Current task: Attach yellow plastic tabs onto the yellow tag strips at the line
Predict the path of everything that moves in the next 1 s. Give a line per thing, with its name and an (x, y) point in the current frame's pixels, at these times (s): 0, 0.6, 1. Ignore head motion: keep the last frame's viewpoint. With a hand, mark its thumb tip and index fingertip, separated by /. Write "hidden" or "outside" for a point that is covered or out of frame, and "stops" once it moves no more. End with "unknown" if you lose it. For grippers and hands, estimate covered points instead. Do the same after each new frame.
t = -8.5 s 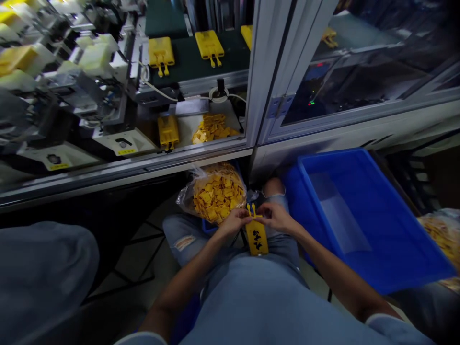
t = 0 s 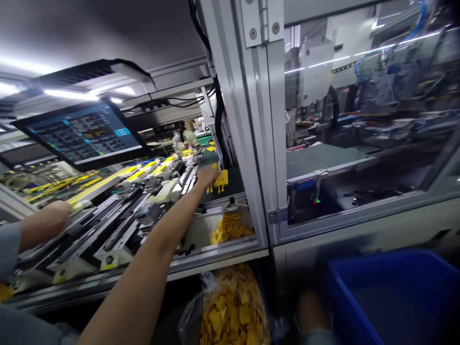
bunch of yellow printed tags: (220, 178) (238, 248) outside

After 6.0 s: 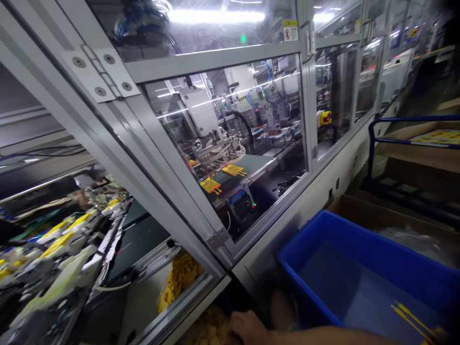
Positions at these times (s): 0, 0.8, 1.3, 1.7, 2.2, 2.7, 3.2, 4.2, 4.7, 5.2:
yellow printed tag with two prongs: (210, 185) (210, 185) (181, 215) (136, 262) outside outside outside outside outside outside
small yellow plastic tab: hidden hidden hidden (239, 335) outside outside outside hidden hidden hidden
right hand: outside/(228, 337) (234, 344)/outside (233, 338)/(236, 342) (234, 329)/(236, 327) outside outside outside outside outside outside

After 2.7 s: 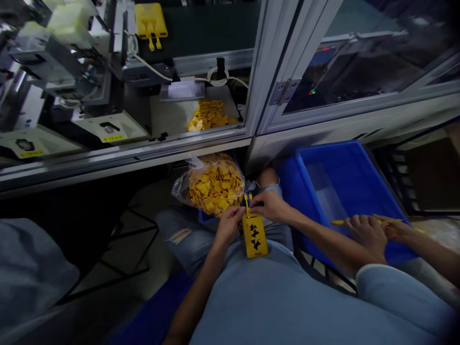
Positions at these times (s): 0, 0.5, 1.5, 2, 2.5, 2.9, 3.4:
yellow printed tag with two prongs: (254, 236) (254, 236) (251, 243) (155, 132) (147, 122) stops
yellow printed tag with two prongs: (150, 21) (150, 21) (150, 21) (150, 21) (150, 21) (150, 21) (173, 35)
left hand: (248, 210)/(249, 214) (248, 209)/(248, 213) (244, 231)/(249, 230) (162, 145)/(159, 137) (149, 135)/(156, 135) (144, 74)/(157, 70) (205, 70)/(188, 52)
right hand: (250, 211)/(250, 211) (250, 211)/(248, 212) (244, 226)/(253, 224) (217, 191)/(215, 190) (224, 193)/(218, 195) (247, 186)/(238, 188) (248, 187)/(240, 183)

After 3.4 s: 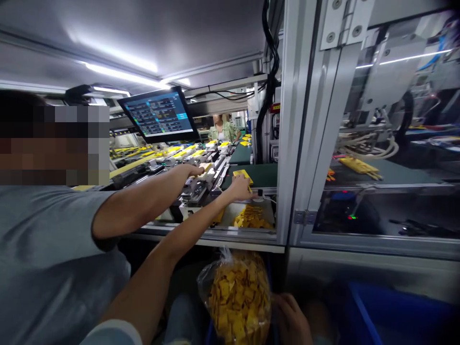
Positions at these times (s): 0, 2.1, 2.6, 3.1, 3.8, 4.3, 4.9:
yellow printed tag with two prongs: (243, 178) outside outside (210, 223) (213, 221) (217, 215) (217, 215)
yellow printed tag with two prongs: hidden (244, 175) (244, 175) (244, 175) (244, 175) (247, 172) (244, 290)
small yellow plastic tab: hidden hidden hidden hidden (291, 294) (292, 295) (301, 275)
left hand: (255, 193)/(248, 184) outside outside (216, 226)/(215, 223) (220, 211)/(225, 212) (262, 183)/(251, 179) (252, 272)/(252, 265)
right hand: (278, 308)/(270, 298) outside (250, 342)/outside (249, 296)/(247, 299) (293, 297)/(295, 298) (292, 299)/(290, 296) (300, 276)/(303, 261)

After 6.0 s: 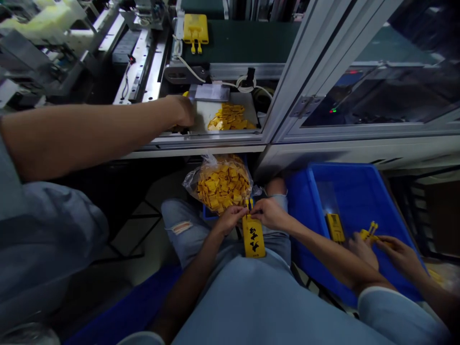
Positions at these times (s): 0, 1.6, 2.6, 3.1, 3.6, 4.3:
yellow printed tag with two prongs: (253, 236) (247, 240) (175, 111) stops
yellow printed tag with two prongs: (195, 29) (195, 29) (195, 29) (191, 12) (243, 77) (255, 239)
small yellow plastic tab: (250, 216) (238, 223) hidden hidden hidden hidden
small yellow plastic tab: hidden hidden hidden hidden (262, 179) (253, 214)
left hand: (250, 210)/(252, 216) (244, 229)/(245, 224) (175, 129)/(179, 130) (216, 35)/(198, 41) (233, 95)/(243, 75) (253, 210)/(253, 216)
right hand: (252, 216)/(249, 216) (238, 215)/(245, 218) (250, 187)/(247, 187) unknown

